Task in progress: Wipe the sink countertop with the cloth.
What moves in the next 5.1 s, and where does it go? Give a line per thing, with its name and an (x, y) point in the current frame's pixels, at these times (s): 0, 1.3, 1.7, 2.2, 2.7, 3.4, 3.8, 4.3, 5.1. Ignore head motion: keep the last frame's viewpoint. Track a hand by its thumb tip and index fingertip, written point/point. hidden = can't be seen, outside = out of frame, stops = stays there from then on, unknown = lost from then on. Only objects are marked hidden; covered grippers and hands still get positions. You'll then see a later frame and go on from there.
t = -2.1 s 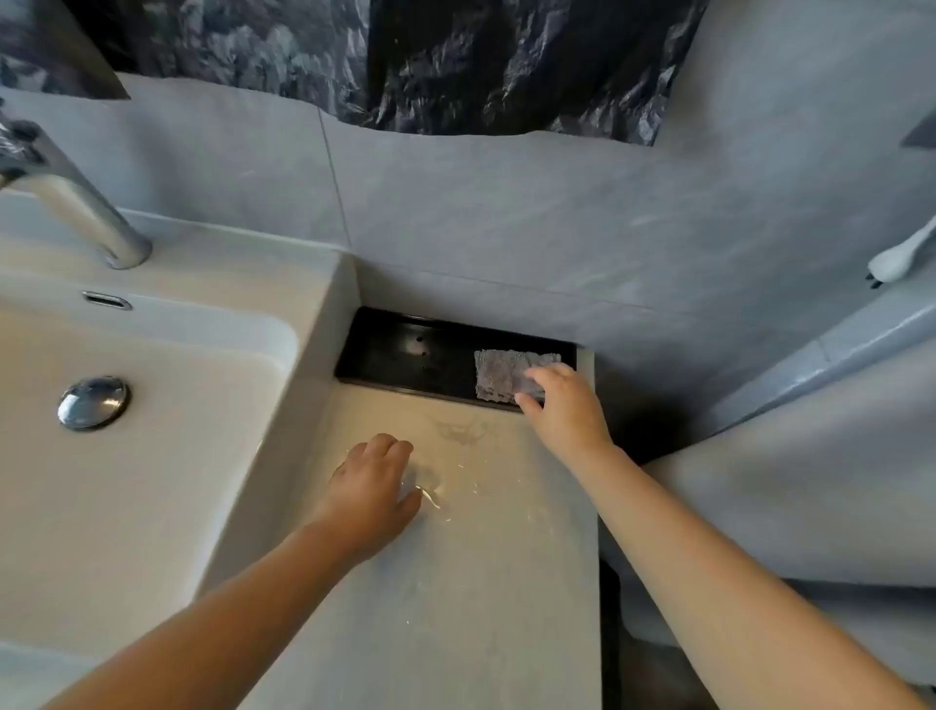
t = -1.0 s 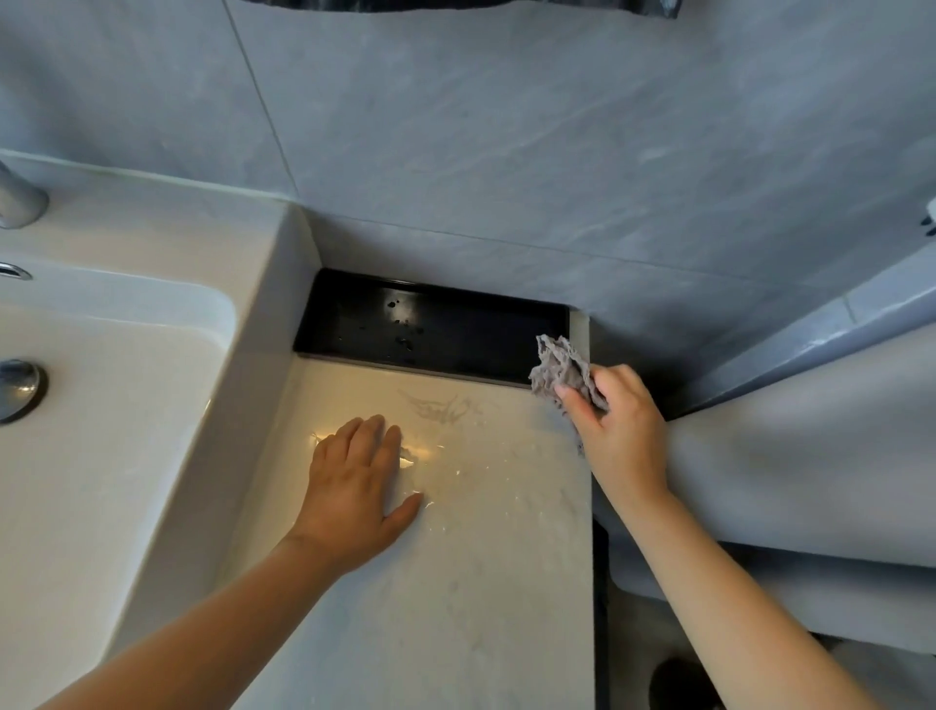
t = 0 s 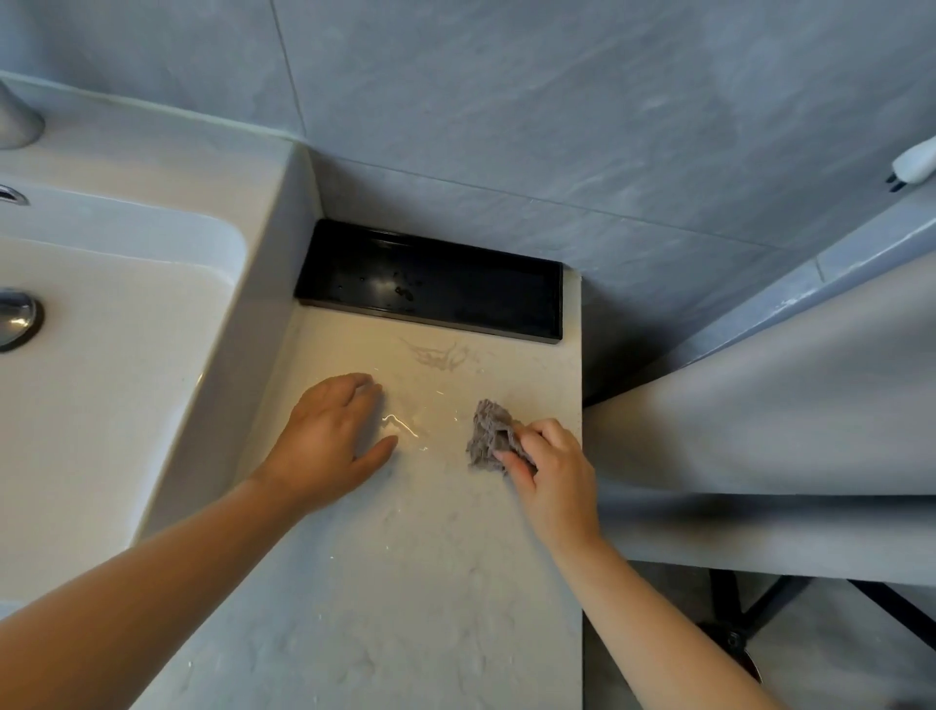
small grey cloth: (494, 436) (433, 448) (426, 349) (398, 395) (373, 466) (357, 378) (338, 477) (333, 330) (303, 385)
left hand: (394, 438)/(376, 390) (335, 500)/(303, 441) (336, 503)/(305, 440) (320, 532)/(285, 481) (304, 574)/(274, 520) (309, 576)/(278, 517) (276, 621)/(255, 560) (248, 627)/(230, 569) (251, 634)/(233, 564)
right hand: (499, 452)/(511, 447) (441, 466)/(451, 450) (432, 356)/(440, 347) (407, 413)/(415, 389) (384, 480)/(392, 468) (368, 394)/(376, 373) (347, 495)/(355, 479) (341, 339)/(350, 326) (314, 395)/(325, 385)

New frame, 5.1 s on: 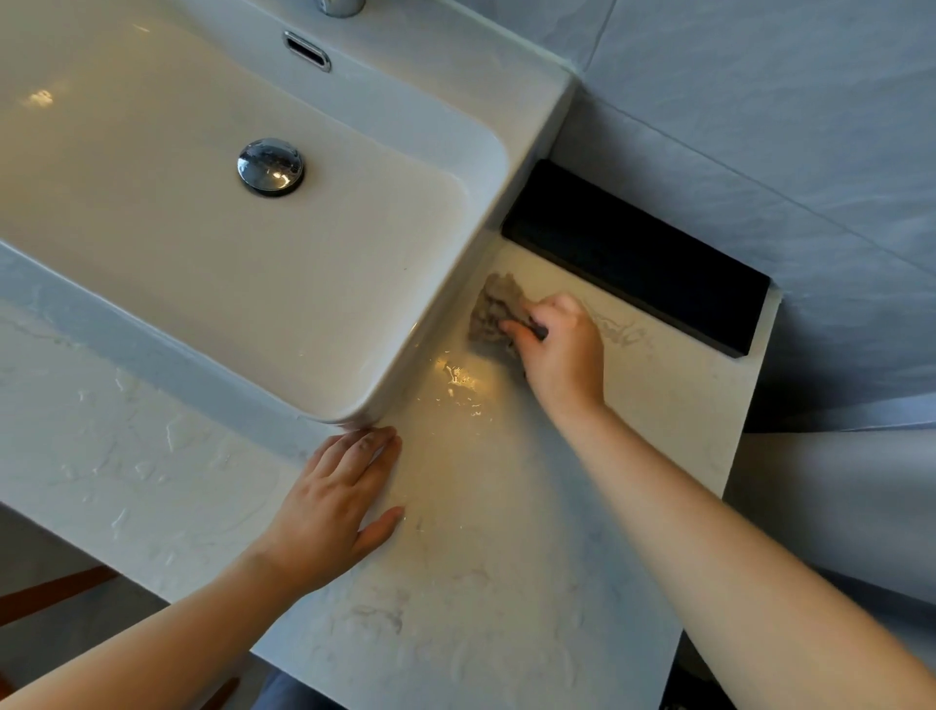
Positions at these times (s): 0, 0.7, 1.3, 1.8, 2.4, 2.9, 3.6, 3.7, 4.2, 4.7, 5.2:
small grey cloth: (499, 310) (469, 309) (411, 418) (593, 476) (681, 459) (594, 571) (625, 445) (606, 463) (518, 574) (572, 416) (519, 463)
left hand: (401, 507)/(392, 443) (379, 516)/(372, 458) (328, 518)/(320, 458) (376, 561)/(374, 495) (469, 617)/(450, 535) (482, 625)/(459, 533) (476, 624)/(460, 531) (478, 624)/(461, 530) (382, 610)/(364, 523) (359, 621)/(342, 528) (356, 621)/(344, 525)
right hand: (508, 323)/(516, 317) (471, 328)/(476, 321) (413, 438)/(420, 433) (592, 490)/(596, 488) (682, 481)/(694, 464) (597, 593)/(606, 575) (625, 463)/(638, 445) (607, 484)/(620, 468) (523, 595)/(531, 578) (578, 429)/(588, 418) (521, 484)/(535, 467)

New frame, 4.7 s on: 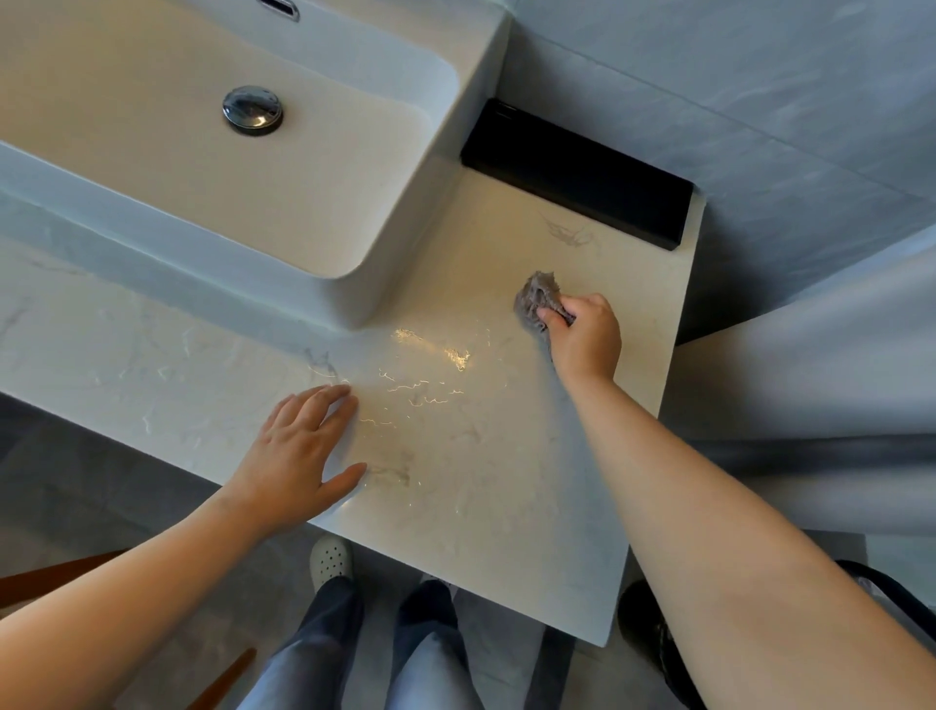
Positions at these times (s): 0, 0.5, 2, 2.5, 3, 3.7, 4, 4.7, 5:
small grey cloth: (538, 302) (497, 343) (397, 416) (411, 292) (371, 345) (485, 411) (590, 454) (570, 491) (534, 563)
left hand: (374, 459)/(350, 409) (370, 472)/(350, 408) (304, 458)/(289, 409) (297, 470)/(284, 413) (294, 472)/(284, 416) (321, 496)/(323, 431) (389, 565)/(389, 498) (421, 576)/(394, 504) (424, 579)/(395, 507)
right hand: (544, 309)/(552, 304) (500, 359)/(511, 346) (403, 425)/(406, 409) (419, 304)/(426, 306) (375, 360)/(381, 350) (486, 418)/(492, 408) (593, 461)/(597, 452) (574, 510)/(583, 494) (539, 587)/(548, 562)

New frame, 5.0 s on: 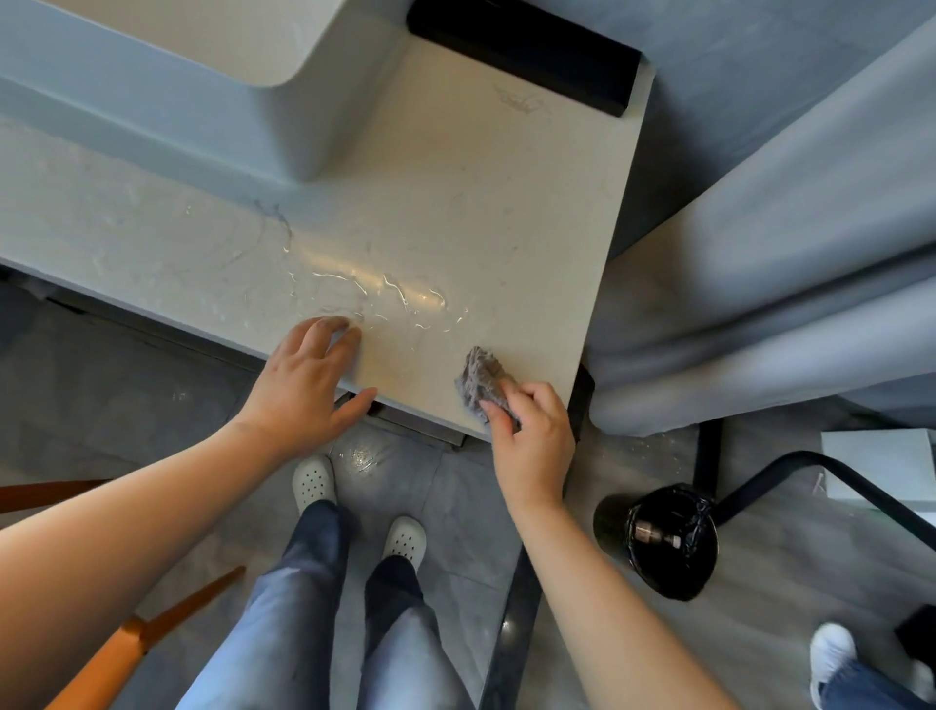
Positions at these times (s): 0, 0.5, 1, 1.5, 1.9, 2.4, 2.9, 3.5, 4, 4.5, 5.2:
small grey cloth: (484, 385) (539, 295) (510, 269) (426, 356) (405, 361) (456, 259) (369, 337) (431, 247) (397, 241) (293, 339) (356, 228)
left hand: (376, 390)/(350, 342) (375, 391)/(350, 340) (371, 395)/(351, 339) (317, 386)/(292, 336) (286, 378)/(254, 325) (285, 382)/(256, 327) (275, 390)/(259, 332) (272, 392)/(259, 331) (229, 340)/(221, 302) (199, 344)/(198, 301) (196, 351)/(200, 304)
right hand: (489, 406)/(497, 384) (540, 298)/(544, 307) (512, 273)/(520, 276) (430, 376)/(439, 361) (408, 371)/(415, 368) (456, 268)/(469, 264) (373, 355)/(384, 336) (433, 248)/(443, 255) (398, 249)/(414, 237) (298, 354)/(305, 331) (356, 233)/(371, 240)

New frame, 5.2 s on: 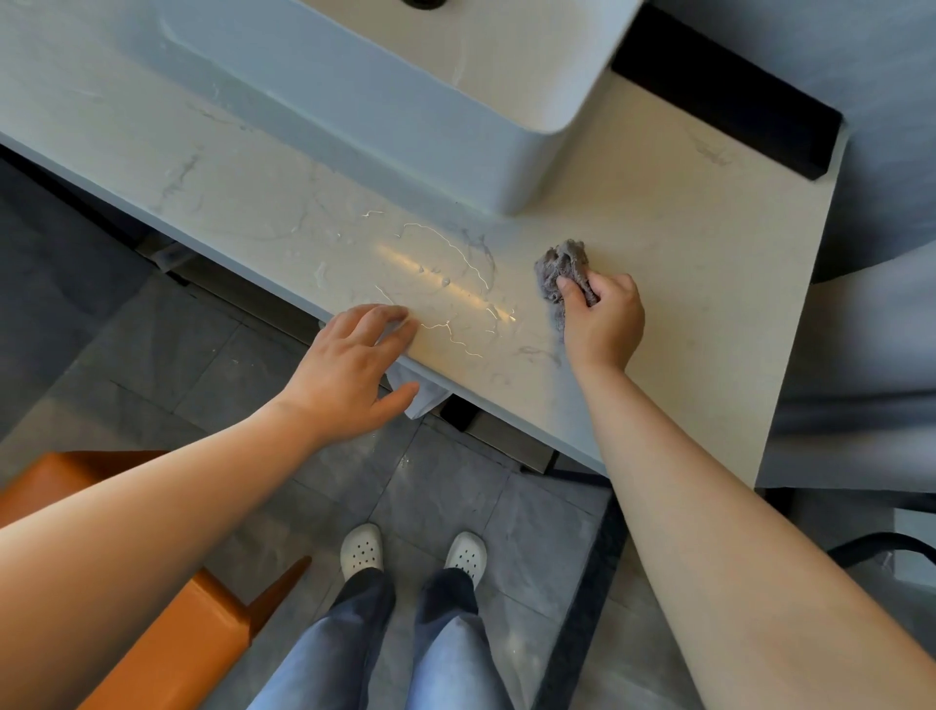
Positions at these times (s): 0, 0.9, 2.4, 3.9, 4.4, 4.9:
small grey cloth: (565, 272) (448, 374) (417, 316) (412, 230) (320, 341) (412, 189)
left hand: (416, 382)/(408, 330) (359, 337)/(340, 288) (344, 327)/(341, 288) (305, 282)/(304, 261) (260, 263)/(219, 201) (258, 266)/(221, 206)
right hand: (567, 278)/(574, 284) (453, 380)/(456, 382) (420, 333)/(428, 312) (427, 245)/(431, 218) (337, 347)/(332, 321) (423, 198)/(423, 194)

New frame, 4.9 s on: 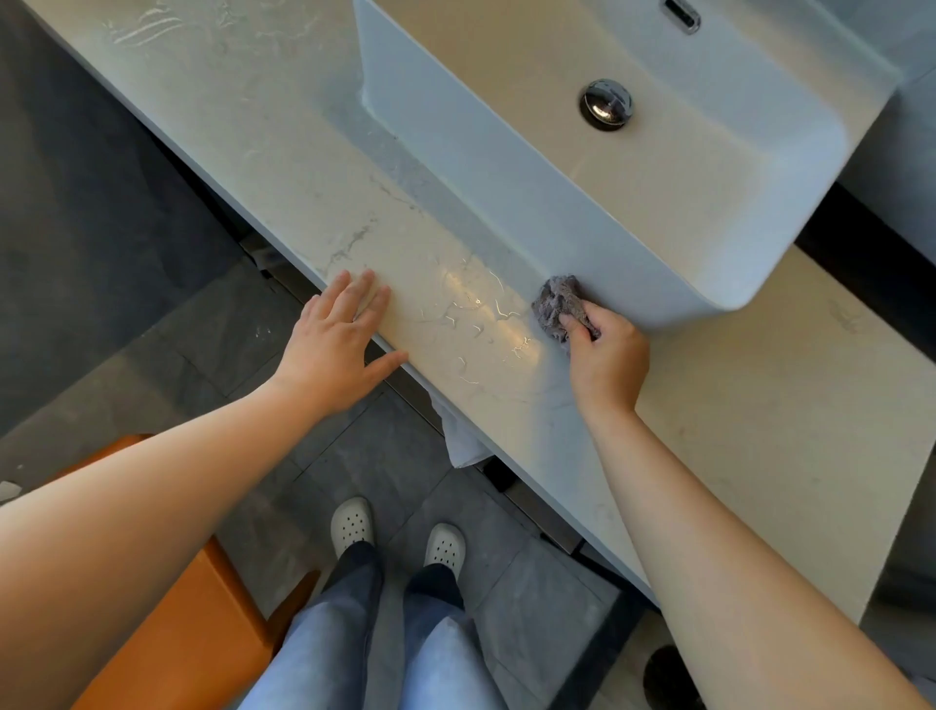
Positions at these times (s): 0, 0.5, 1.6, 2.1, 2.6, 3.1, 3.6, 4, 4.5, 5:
small grey cloth: (560, 306) (548, 295) (525, 312) (511, 261) (444, 315) (472, 280) (480, 231) (453, 216) (382, 326) (462, 220)
left hand: (404, 351)/(381, 282) (406, 351)/(382, 283) (387, 342)/(385, 283) (381, 342)/(384, 285) (350, 318)/(353, 272) (333, 312)/(331, 263) (336, 308)/(333, 265) (337, 308)/(334, 266) (309, 287)/(312, 252) (313, 273)/(302, 226)
right hand: (569, 318)/(568, 311) (552, 304)/(558, 290) (534, 313)/(528, 313) (517, 264)/(518, 273) (454, 330)/(459, 311) (480, 283)/(476, 269) (489, 235)/(493, 225) (463, 221)/(462, 217) (394, 342)/(395, 316) (461, 231)/(470, 221)

